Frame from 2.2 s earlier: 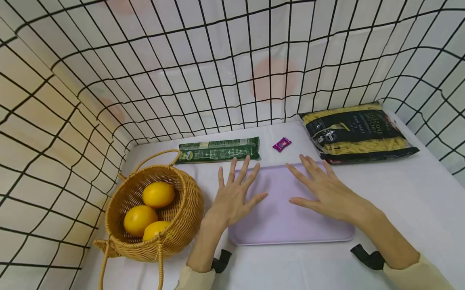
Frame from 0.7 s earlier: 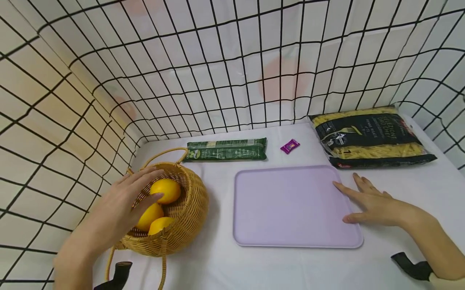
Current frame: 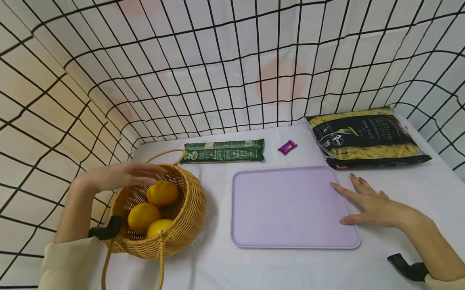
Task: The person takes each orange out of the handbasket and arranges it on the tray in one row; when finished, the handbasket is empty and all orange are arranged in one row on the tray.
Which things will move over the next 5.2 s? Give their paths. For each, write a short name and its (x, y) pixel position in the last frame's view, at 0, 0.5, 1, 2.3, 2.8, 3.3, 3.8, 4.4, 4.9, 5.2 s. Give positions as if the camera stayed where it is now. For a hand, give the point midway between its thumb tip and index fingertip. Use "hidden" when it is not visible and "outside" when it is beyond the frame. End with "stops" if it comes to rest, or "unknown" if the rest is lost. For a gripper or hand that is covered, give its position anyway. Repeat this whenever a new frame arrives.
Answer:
orange: (163, 193) (163, 193) (164, 194) (169, 203) (167, 200) (167, 198) (160, 190) (173, 175) (197, 182) (213, 187)
left hand: (166, 176) (171, 182) (170, 188) (179, 199) (178, 199) (179, 196) (172, 188) (178, 175) (206, 179) (222, 184)

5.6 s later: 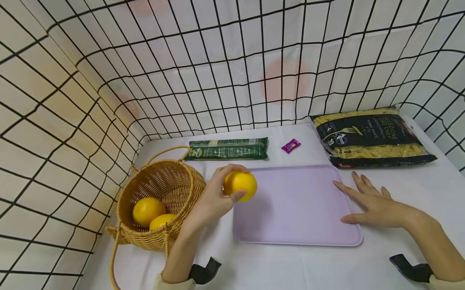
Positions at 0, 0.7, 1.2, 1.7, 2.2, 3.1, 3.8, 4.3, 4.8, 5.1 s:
orange: (240, 186) (245, 179) (249, 179) (250, 180) (247, 179) stops
left hand: (249, 184) (253, 175) (256, 173) (260, 175) (254, 174) (253, 174) (254, 174) (252, 172) (234, 190) (179, 183)

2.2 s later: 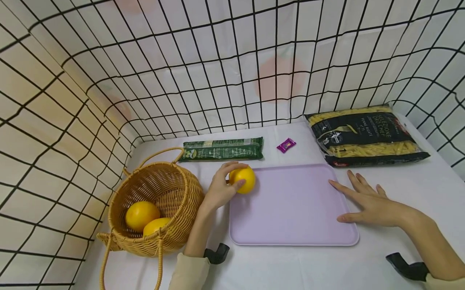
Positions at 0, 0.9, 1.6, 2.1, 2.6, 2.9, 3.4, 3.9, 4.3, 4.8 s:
left hand: (250, 174) (249, 175) (250, 175) (248, 173) (230, 193) (173, 188) (150, 177) (158, 177) (158, 181) (162, 184)

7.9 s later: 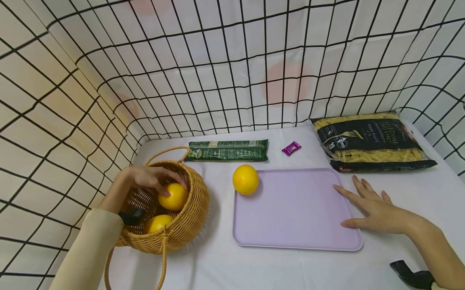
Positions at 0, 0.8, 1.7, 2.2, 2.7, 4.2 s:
orange: (173, 197) (171, 196) (156, 177) (176, 168) (208, 181) (287, 179)
left hand: (181, 192) (182, 193) (168, 168) (184, 163) (219, 176) (294, 172)

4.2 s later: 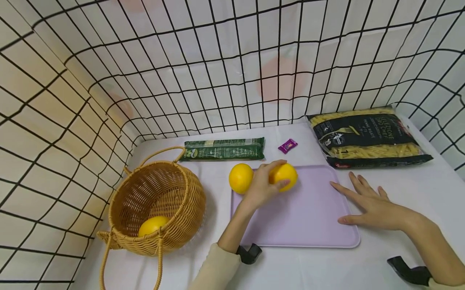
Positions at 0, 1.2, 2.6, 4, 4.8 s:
left hand: (291, 171) (286, 171) (284, 169) (191, 186) (155, 170)

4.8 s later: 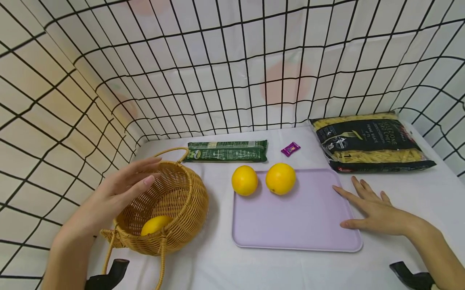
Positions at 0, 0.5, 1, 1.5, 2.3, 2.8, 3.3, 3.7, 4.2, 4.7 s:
left hand: (161, 170) (158, 172) (168, 192) (172, 199) (175, 211) (175, 215) (165, 201) (171, 210) (170, 212) (163, 208)

